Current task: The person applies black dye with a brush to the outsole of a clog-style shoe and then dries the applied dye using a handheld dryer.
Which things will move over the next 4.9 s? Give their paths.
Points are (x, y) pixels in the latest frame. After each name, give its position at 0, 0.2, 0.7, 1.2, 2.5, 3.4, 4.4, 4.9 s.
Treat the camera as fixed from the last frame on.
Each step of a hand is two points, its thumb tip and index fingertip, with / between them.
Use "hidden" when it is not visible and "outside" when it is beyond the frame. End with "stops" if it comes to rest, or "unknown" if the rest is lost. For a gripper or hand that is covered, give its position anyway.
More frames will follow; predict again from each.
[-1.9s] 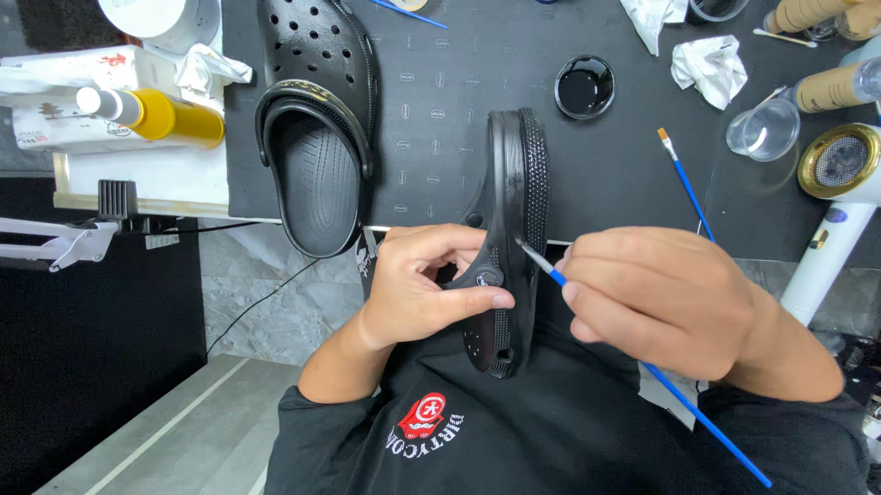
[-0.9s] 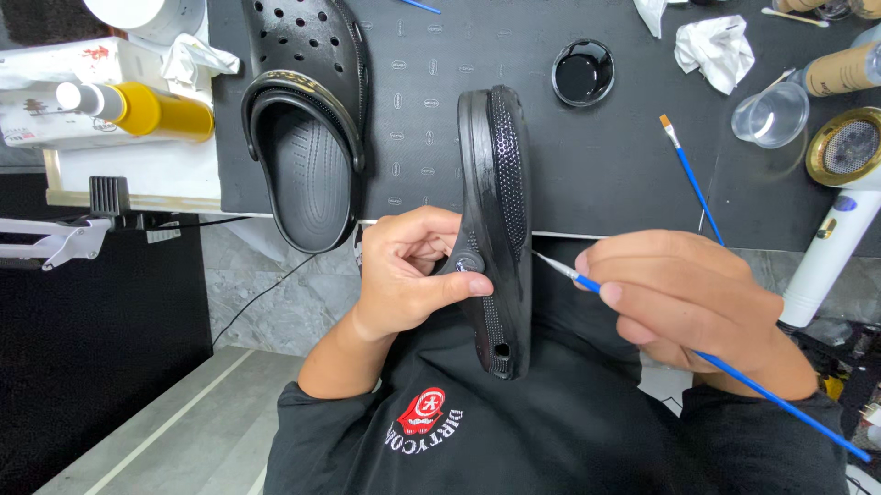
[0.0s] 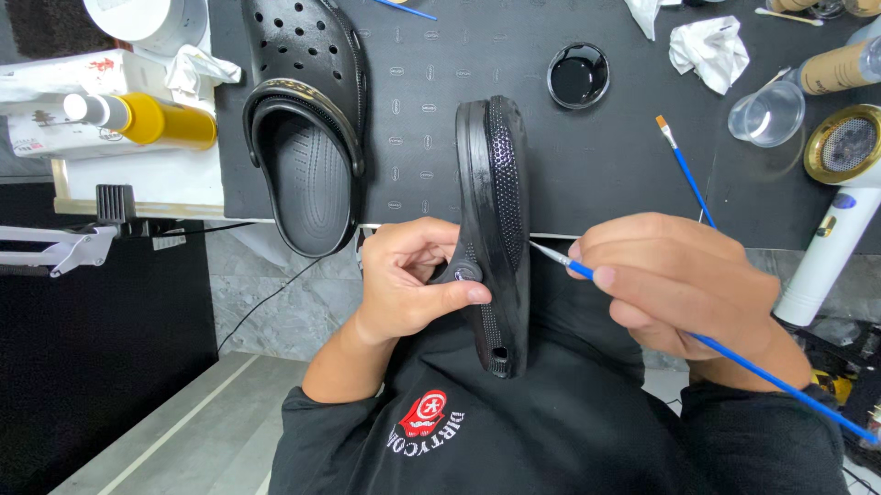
blue paintbrush with dark bristles: (702, 340) (649, 365) (673, 360) (672, 369) (743, 126) (663, 362) (684, 377) (680, 378)
left hand: (483, 294)/(478, 244) (490, 295)/(482, 245) (487, 297)/(482, 247) (479, 285)/(476, 238) (466, 263)/(465, 221) (467, 285)/(469, 237) (463, 287)/(467, 243) (455, 286)/(462, 239)
right hand: (594, 303)/(593, 262) (570, 329)/(582, 296) (590, 309)/(599, 278) (585, 336)/(586, 300) (707, 109)/(686, 126) (595, 325)/(599, 299) (597, 343)/(596, 312) (591, 349)/(592, 320)

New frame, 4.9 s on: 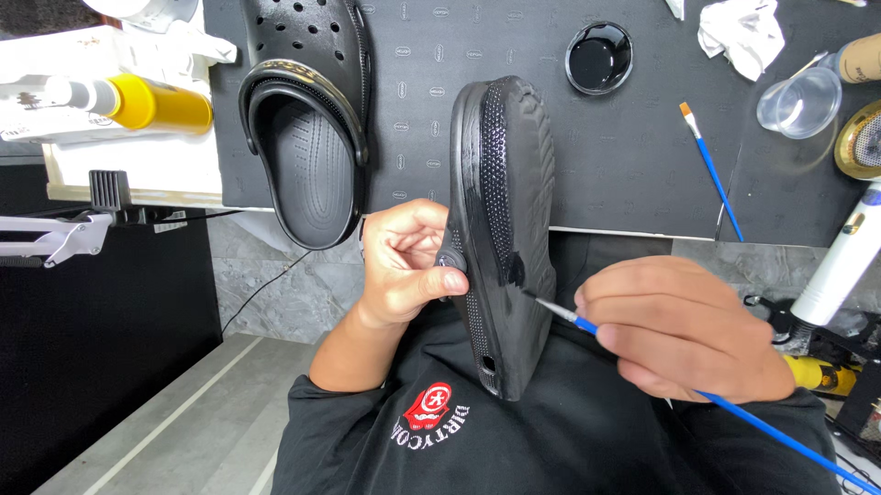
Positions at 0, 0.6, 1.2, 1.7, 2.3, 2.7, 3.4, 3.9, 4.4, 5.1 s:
black clog shoe: (501, 235) (498, 231) (499, 225) (502, 225) (501, 226) (500, 227) (499, 224) (494, 221) (491, 223) (483, 222)
blue paintbrush with dark bristles: (699, 391) (678, 385) (708, 374) (704, 304) (699, 390) (703, 388) (651, 388) (700, 387) (712, 289) (665, 42)
left hand: (461, 282)/(468, 232) (464, 273)/(468, 225) (475, 275)/(473, 229) (473, 278)/(476, 227) (479, 277)/(476, 229) (488, 278)/(486, 229) (497, 282)/(489, 230) (484, 267)/(479, 220) (469, 273)/(465, 224) (454, 256)/(450, 216)
right hand: (603, 354)/(606, 325) (588, 342)/(586, 314) (618, 350)/(611, 313) (631, 313)/(607, 295) (608, 364)/(606, 324) (607, 347)/(614, 319) (572, 358)/(582, 318) (592, 370)/(590, 330) (639, 286)/(610, 266) (641, 42)/(640, 62)

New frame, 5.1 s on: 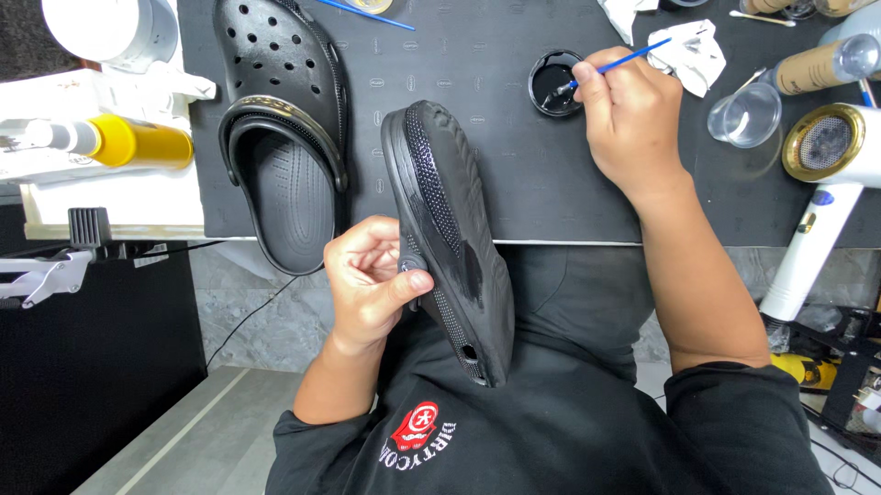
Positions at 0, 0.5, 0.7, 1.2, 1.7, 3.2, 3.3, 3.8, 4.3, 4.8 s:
blue paintbrush with dark bristles: (606, 67) (684, 196) (637, 272) (634, 320) (633, 382) (643, 345) (643, 305) (632, 357) (644, 366) (626, 366)
left hand: (426, 276)/(421, 238) (419, 268)/(414, 229) (420, 275)/(419, 230) (425, 287)/(423, 241) (426, 283)/(421, 238) (418, 292)/(416, 241) (416, 295)/(416, 245) (417, 293)/(418, 242) (424, 295)/(423, 246) (449, 291)/(439, 246)
right hand: (585, 69)/(586, 86) (671, 183)/(647, 193) (607, 286)/(576, 286) (578, 319)/(553, 298) (545, 371)/(538, 336) (580, 354)/(555, 324) (580, 320)/(555, 294) (561, 350)/(546, 310) (566, 347)/(557, 312) (546, 350)/(551, 312)

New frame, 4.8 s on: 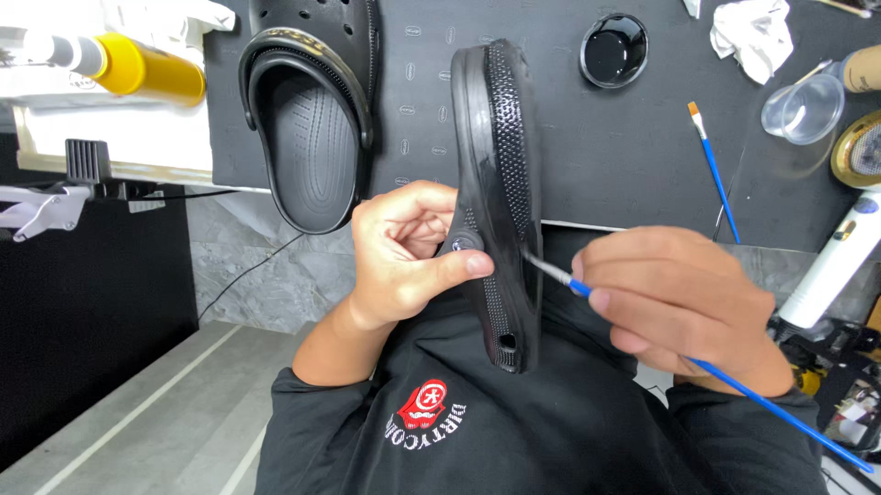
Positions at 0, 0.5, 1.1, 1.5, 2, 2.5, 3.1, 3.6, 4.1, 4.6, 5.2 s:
black clog shoe: (497, 205) (498, 199) (505, 200) (504, 198) (505, 200) (503, 198) (509, 210) (509, 208) (491, 197) (490, 176) (492, 150)
blue paintbrush with dark bristles: (697, 362) (703, 384) (720, 368) (701, 395) (726, 357) (710, 396) (712, 326) (727, 289) (721, 346) (771, 195) (769, 36)
left hand: (486, 261)/(478, 212) (493, 259)/(486, 204) (494, 260)/(489, 205) (500, 257)/(492, 204) (502, 252)/(492, 204) (498, 245)/(491, 199) (499, 253)/(493, 209) (499, 246)/(493, 202) (472, 215)/(470, 175) (475, 188)/(469, 154) (482, 116)/(480, 98)
right hand: (602, 335)/(610, 295) (617, 368)/(612, 325) (657, 355)/(651, 305) (613, 394)/(606, 329) (631, 363)/(613, 317) (594, 377)/(597, 333) (612, 309)/(605, 272) (605, 295)/(601, 273) (636, 348)/(616, 300) (785, 186)/(739, 185) (722, 22)/(715, 30)

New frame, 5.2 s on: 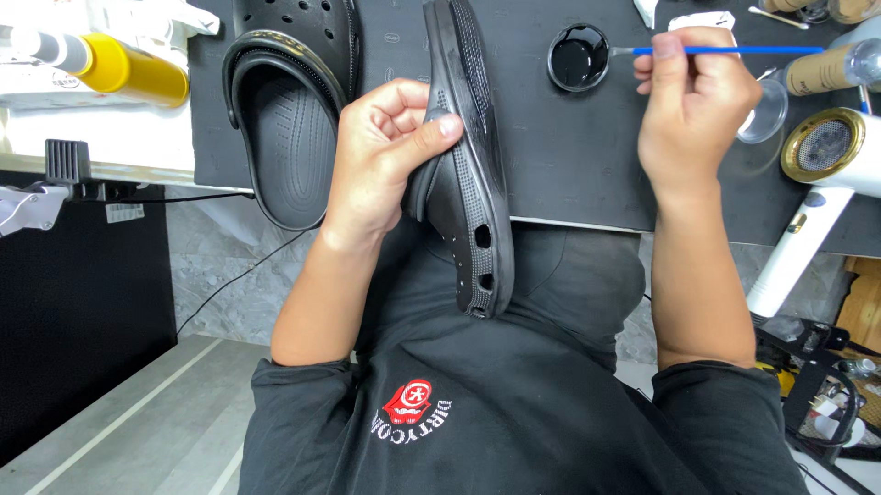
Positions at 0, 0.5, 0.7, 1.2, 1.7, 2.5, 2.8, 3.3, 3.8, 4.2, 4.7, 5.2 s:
black clog shoe: (467, 154) (463, 136) (459, 125) (462, 130) (481, 153) (473, 160) (482, 162) (474, 161) (475, 160) (461, 156) (467, 162) (467, 162)
blue paintbrush with dark bristles: (709, 51) (688, 41) (643, 43) (730, 96) (686, 281) (693, 352) (697, 260) (703, 339) (695, 354) (686, 383) (696, 314) (687, 336)
left hand: (456, 122)/(454, 106) (436, 87)/(441, 69) (438, 65)/(441, 49) (439, 76)/(442, 56) (471, 147)/(463, 111) (461, 163)/(448, 126) (468, 179)/(458, 139) (462, 180)/(447, 145) (464, 180)/(452, 138) (446, 164)/(431, 134) (450, 164)/(438, 128) (449, 154)/(440, 121)
right hand: (668, 39)/(663, 47) (650, 32)/(639, 43) (614, 38)/(609, 47) (710, 76)/(691, 92) (628, 277)/(610, 240) (625, 352)/(608, 324) (643, 255)/(615, 234) (634, 336)/(620, 307) (617, 344)/(610, 302) (590, 375)/(585, 337) (624, 311)/(603, 284) (619, 349)/(600, 319)

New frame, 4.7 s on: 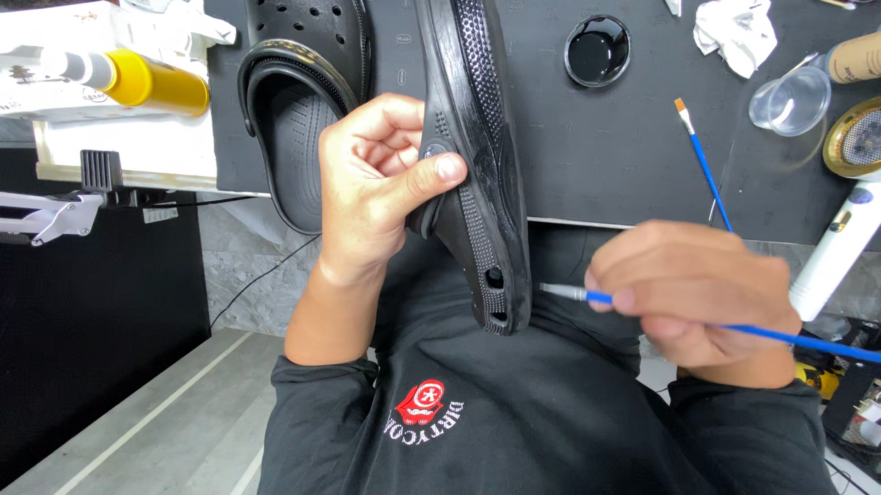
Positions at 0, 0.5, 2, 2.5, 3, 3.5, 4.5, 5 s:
black clog shoe: (475, 159) (476, 159) (496, 149) (510, 173) (517, 185) (525, 202) (526, 210) (524, 213)
blue paintbrush with dark bristles: (713, 323) (704, 345) (731, 278) (752, 253) (753, 264) (780, 260) (753, 307) (745, 318)
left hand: (457, 162)/(446, 124) (457, 151)/(447, 117) (482, 174)/(467, 139) (504, 231)/(491, 189) (511, 259)/(500, 214) (518, 282)/(505, 231) (507, 288)/(506, 226) (503, 289)/(506, 226)
right hand: (636, 319)/(615, 288) (630, 356)/(611, 324) (650, 272)/(624, 247) (680, 247)/(643, 226) (673, 245)/(645, 216) (690, 233)/(668, 203) (689, 264)/(683, 241) (691, 302)/(684, 268)

